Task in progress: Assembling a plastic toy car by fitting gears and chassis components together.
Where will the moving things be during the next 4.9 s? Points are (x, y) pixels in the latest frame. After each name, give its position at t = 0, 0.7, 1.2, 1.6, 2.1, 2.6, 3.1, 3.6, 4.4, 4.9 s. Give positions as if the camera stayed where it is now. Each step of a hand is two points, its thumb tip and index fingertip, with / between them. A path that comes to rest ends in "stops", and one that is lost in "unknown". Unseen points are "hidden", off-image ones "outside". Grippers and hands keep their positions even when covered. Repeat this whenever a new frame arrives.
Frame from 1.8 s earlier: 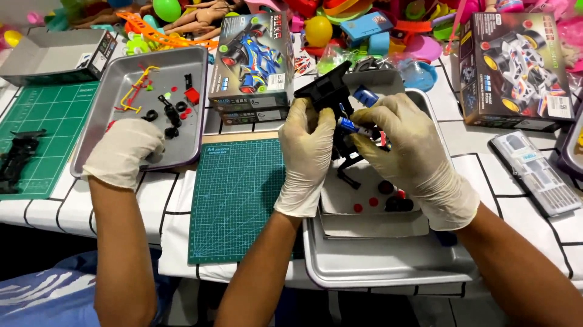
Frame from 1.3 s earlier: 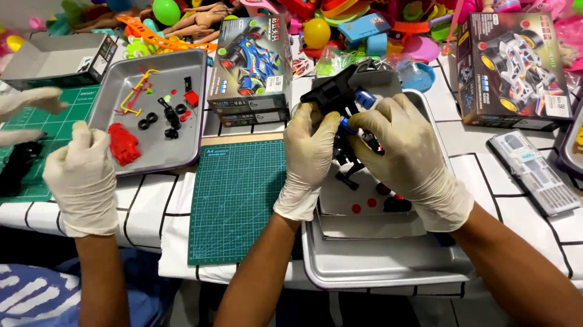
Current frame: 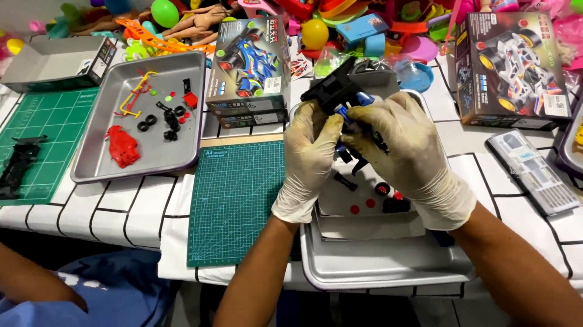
blue and white AA battery: (346, 115) (343, 113) (341, 111) (344, 111) (346, 110) (346, 111) (346, 114) (333, 111) (346, 110) (348, 112)
left hand: (343, 115)/(338, 97) (343, 117)/(339, 96) (340, 113)/(335, 94) (339, 115)/(321, 91) (340, 113)/(330, 88) (342, 116)/(329, 90) (348, 119)/(334, 93) (335, 112)/(311, 88) (348, 118)/(322, 90) (348, 120)/(325, 89)
right hand: (346, 123)/(350, 115) (351, 130)/(354, 123) (352, 125)/(351, 117) (355, 121)/(356, 111) (357, 119)/(359, 109) (354, 123)/(357, 118) (353, 133)/(355, 122) (359, 117)/(361, 108) (355, 123)/(363, 114) (354, 125)/(359, 116)

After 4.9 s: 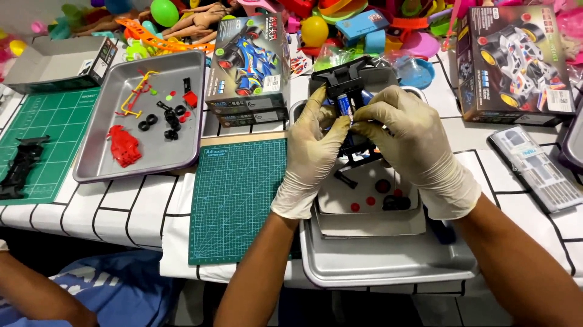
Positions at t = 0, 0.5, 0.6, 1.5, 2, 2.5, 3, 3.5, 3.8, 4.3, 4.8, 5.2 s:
black toy car chassis: (352, 113) (353, 117) (356, 119) (308, 104) (311, 105) (328, 113) (350, 115) (354, 124) (357, 125) (362, 131) stops
blue and white AA battery: (346, 109) (348, 112) (349, 114) (298, 97) (301, 98) (321, 104) (340, 114) (349, 119) (352, 121) (360, 126) stops
blue and white AA battery: hidden hidden hidden hidden hidden (432, 148) (383, 119) (378, 119) (387, 114) (374, 125) stops
left hand: (347, 117)/(324, 86) (348, 120)/(333, 88) (350, 122)/(336, 91) (307, 100)/(291, 91) (307, 101)/(284, 92) (326, 110)/(310, 94) (347, 117)/(335, 99) (358, 124)/(352, 117) (357, 128)/(344, 103) (363, 135)/(351, 101) (361, 134)/(353, 106) (365, 138)/(354, 103)
right hand: (353, 122)/(358, 113) (354, 131)/(359, 122) (353, 131)/(361, 124) (391, 121)/(388, 113) (422, 167)/(418, 157) (442, 159)/(426, 128) (379, 130)/(399, 111) (376, 126)/(393, 119) (377, 121)/(391, 106) (369, 131)/(375, 112) (370, 120)/(371, 107) (372, 124)/(398, 101)

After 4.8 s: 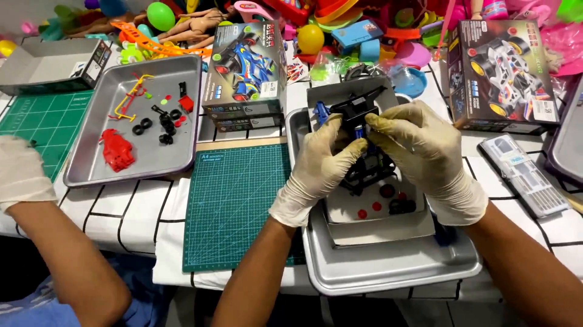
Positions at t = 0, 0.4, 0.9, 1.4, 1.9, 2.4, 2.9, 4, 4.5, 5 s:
left hand: (361, 140)/(353, 112) (364, 144)/(354, 109) (366, 141)/(356, 106) (364, 144)/(356, 113) (372, 139)/(366, 118) (371, 138)/(366, 120) (370, 139)/(364, 117) (367, 143)/(363, 119) (368, 143)/(361, 121) (372, 151)/(362, 117)
right hand: (370, 126)/(371, 114) (372, 130)/(398, 108) (371, 133)/(390, 106) (365, 136)/(373, 119) (370, 138)/(374, 126) (370, 140)/(373, 128) (369, 140)/(373, 127) (371, 141)/(373, 130) stops

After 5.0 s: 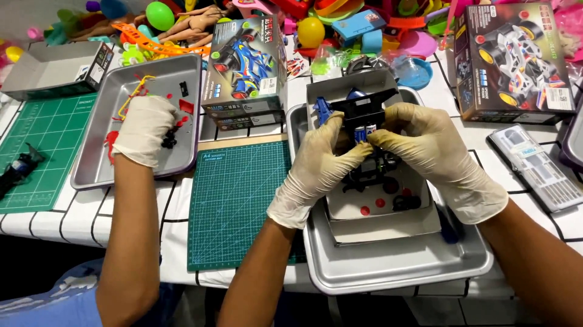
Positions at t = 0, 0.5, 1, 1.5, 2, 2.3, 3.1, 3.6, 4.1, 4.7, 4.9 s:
black toy car chassis: (366, 137) (369, 139) (375, 144) (375, 145) (374, 143) (372, 143) (362, 135) stops
blue and white AA battery: (360, 135) (361, 137) (367, 143) (369, 144) (367, 142) (366, 141) (356, 134) stops
left hand: (373, 147)/(362, 113) (370, 143)/(364, 111) (371, 147)/(369, 124) (371, 152)/(367, 131) (373, 146)/(372, 125) (376, 142)/(372, 121) (360, 142)/(354, 114) (363, 142)/(356, 113) (359, 143)/(354, 117) stops
right hand: (369, 138)/(373, 128) (365, 143)/(371, 127) (371, 136)/(375, 123) (368, 136)/(374, 125) (367, 135)/(374, 123) (373, 129)/(375, 116) (379, 126)/(380, 114) (390, 150)/(383, 132) (386, 149)/(382, 134) (384, 146)/(383, 133) (383, 119)/(385, 115)

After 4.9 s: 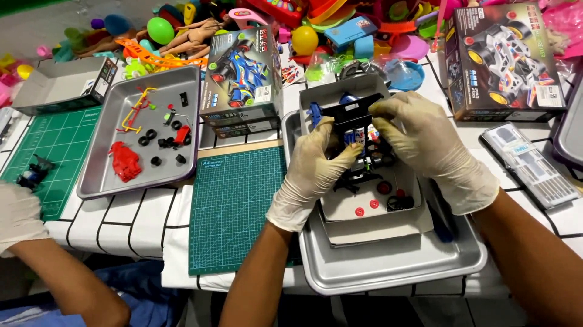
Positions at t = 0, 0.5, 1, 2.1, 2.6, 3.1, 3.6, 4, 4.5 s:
left hand: (353, 146)/(347, 123) (360, 151)/(357, 130) (362, 150)/(358, 127) (360, 152)/(358, 134) (364, 147)/(361, 130) (363, 149)/(361, 122) stops
right hand: (375, 122)/(376, 117) (359, 138)/(364, 131) (361, 137)/(364, 131) (355, 138)/(362, 131) (356, 138)/(363, 132) (360, 136)/(368, 134) (360, 136)/(366, 132) (358, 136)/(363, 132) (357, 136)/(360, 130)

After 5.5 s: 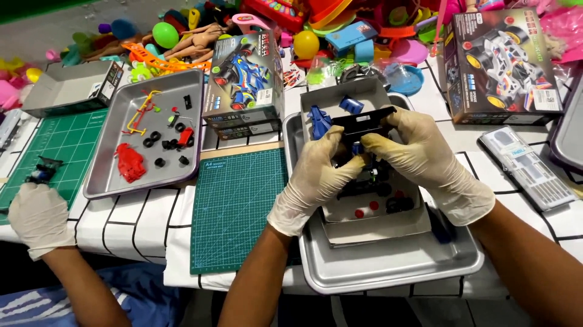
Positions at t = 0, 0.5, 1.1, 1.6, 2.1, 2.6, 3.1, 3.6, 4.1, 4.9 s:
black toy car chassis: (365, 149) (460, 279) (405, 191) (376, 145) (361, 142) (354, 137) (348, 138) (348, 140) (348, 144) (337, 124)
blue and white AA battery: (358, 148) hidden hidden hidden (354, 138) (349, 131) (343, 130) (345, 135) (349, 132) hidden
blue and white AA battery: hidden hidden hidden hidden (364, 136) (358, 129) (351, 128) (354, 131) (349, 126) (340, 120)
left hand: (366, 154)/(363, 137) (392, 280)/(413, 270) (410, 243)/(404, 220) (375, 151)/(371, 136) (359, 143)/(354, 119) (352, 140)/(343, 114) (350, 133)/(336, 111) (334, 130)/(335, 117) (335, 134)/(339, 112) (326, 119)/(310, 102)
right hand: (357, 139)/(365, 139) (439, 272)/(440, 267) (455, 251)/(443, 230) (373, 134)/(372, 124) (367, 128)/(372, 108) (363, 135)/(369, 119) (350, 150)/(351, 113) (355, 145)/(353, 114) (356, 140)/(354, 118) (399, 101)/(408, 104)

